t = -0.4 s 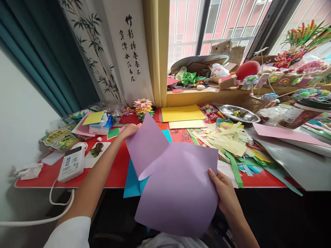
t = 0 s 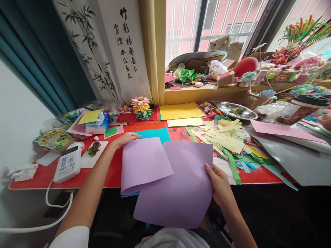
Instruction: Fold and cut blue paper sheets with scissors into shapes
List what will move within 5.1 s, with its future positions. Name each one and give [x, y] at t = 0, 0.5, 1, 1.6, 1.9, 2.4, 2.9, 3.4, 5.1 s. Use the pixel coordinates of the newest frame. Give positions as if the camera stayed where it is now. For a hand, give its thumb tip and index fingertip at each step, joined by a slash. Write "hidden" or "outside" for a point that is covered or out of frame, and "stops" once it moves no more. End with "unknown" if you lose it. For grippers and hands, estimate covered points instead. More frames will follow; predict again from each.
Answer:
folded blue paper sheet: [155, 177] [155, 177] [155, 177] [155, 177] [155, 177] [155, 177] [155, 177] [155, 177] [162, 171]
purple paper sheet: [178, 186] [175, 182] [169, 208] [144, 213] [154, 207] [172, 197] hidden hidden hidden
purple paper sheet: [145, 164] [141, 94] [192, 172] [178, 173] [180, 191] [216, 199] hidden hidden hidden
stack of flat blue paper: [155, 134] [155, 134] [155, 134] [155, 134] [155, 134] [155, 134] [155, 134] [155, 134] [139, 146]
left hand: [142, 137]/[141, 139] [120, 109]/[118, 106] [158, 172]/[168, 159] [159, 140]/[160, 141] [166, 149]/[165, 147] [163, 184]/[162, 161] [132, 197]/[141, 178] [140, 183]/[150, 175] [150, 181]/[157, 174]
right hand: [203, 163]/[199, 161] [203, 162]/[198, 158] [211, 165]/[207, 157] [205, 162]/[201, 158] [212, 157]/[203, 158] [233, 176]/[229, 167] unknown

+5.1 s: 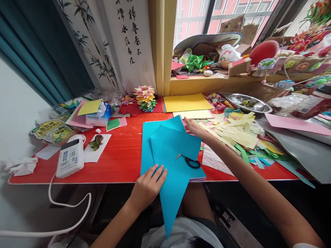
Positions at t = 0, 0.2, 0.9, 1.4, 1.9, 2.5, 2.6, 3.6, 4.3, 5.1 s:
folded blue paper sheet: [173, 167] [173, 169] [170, 171] [153, 167] [151, 157] [152, 155] [152, 155] [151, 149] [163, 144] [161, 147]
black-handled scissors: [187, 160] [187, 160] [187, 160] [188, 155] [190, 154] [209, 144] [208, 144] [192, 157] [192, 167] [193, 156]
stack of flat blue paper: [151, 141] [147, 132] stops
left hand: [160, 177]/[167, 170] [159, 184]/[167, 171] [168, 198]/[168, 201] [133, 193]/[133, 196] [133, 173]/[131, 175] [133, 161]/[132, 162] [134, 162]/[131, 161] [139, 144]/[142, 138] [138, 152]/[139, 140] [143, 154]/[143, 140]
right hand: [186, 116]/[186, 119] [193, 124]/[193, 125] [202, 160]/[196, 154] [190, 166]/[185, 144] [194, 156]/[186, 144] [215, 146]/[212, 138] [214, 146]/[212, 140] [189, 163]/[184, 158] [187, 174]/[192, 181] [189, 160]/[192, 168]

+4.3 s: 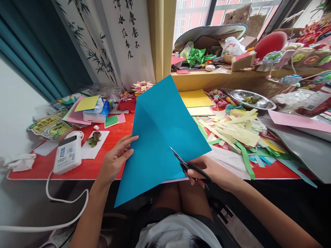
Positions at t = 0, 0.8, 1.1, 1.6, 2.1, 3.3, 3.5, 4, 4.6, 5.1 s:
folded blue paper sheet: [160, 141] [158, 145] [157, 145] [159, 146] [158, 151] [161, 162] [162, 163] [162, 159] stops
black-handled scissors: [186, 165] [189, 154] [184, 157] [184, 163] [185, 163] [184, 169] [185, 170] [185, 172] [184, 173] [184, 175]
left hand: [134, 149]/[136, 137] [139, 151]/[140, 137] [136, 152]/[135, 138] [137, 157]/[136, 142] [139, 163]/[139, 146] [150, 164]/[151, 150] [151, 165]/[151, 149] [151, 167]/[149, 149] stops
right hand: [183, 173]/[188, 179] [186, 158]/[189, 166] [182, 158]/[187, 170] [182, 165]/[185, 178] [182, 165]/[185, 177] [180, 174]/[178, 178] [182, 175]/[180, 181] [182, 180]/[179, 182] [181, 183]/[181, 186] [181, 185]/[175, 183]

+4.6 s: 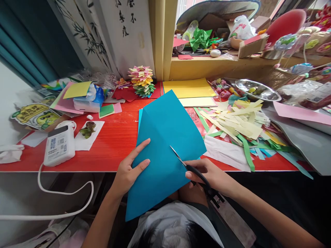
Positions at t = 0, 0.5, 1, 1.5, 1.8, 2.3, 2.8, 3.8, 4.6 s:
folded blue paper sheet: [161, 150] [161, 152] [161, 157] [162, 158] [162, 160] [162, 162] [163, 163] [165, 168] [167, 172]
left hand: [148, 159]/[146, 140] [148, 159]/[146, 140] [150, 161]/[150, 143] [151, 162]/[151, 143] [153, 162]/[153, 145] [155, 164]/[154, 146] [155, 164]/[154, 147] [158, 167]/[159, 149] [159, 170]/[160, 152]
right hand: [183, 176]/[182, 179] [183, 179]/[175, 176] [183, 180]/[177, 179] [183, 179]/[172, 175] [183, 178]/[170, 172] [181, 177]/[170, 172] [182, 176]/[170, 169] [182, 178]/[182, 179] [182, 174]/[185, 179]

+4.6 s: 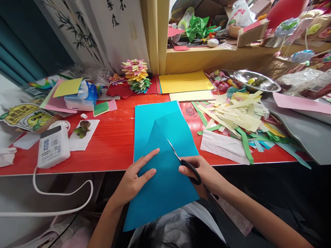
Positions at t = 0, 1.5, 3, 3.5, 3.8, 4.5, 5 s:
folded blue paper sheet: [164, 169] [166, 174] [169, 180] [170, 182] [170, 183] stops
black-handled scissors: [181, 161] [178, 156] [177, 152] [176, 150] [175, 148] [174, 147] [173, 146]
left hand: [156, 168]/[157, 150] [156, 170]/[158, 151] [160, 174]/[164, 157] [161, 176]/[164, 159] stops
right hand: [179, 171]/[183, 176] [172, 164]/[180, 168] [171, 159]/[184, 164] [170, 157]/[182, 162] [171, 155]/[182, 160] [170, 153]/[183, 156] [169, 150]/[182, 154]

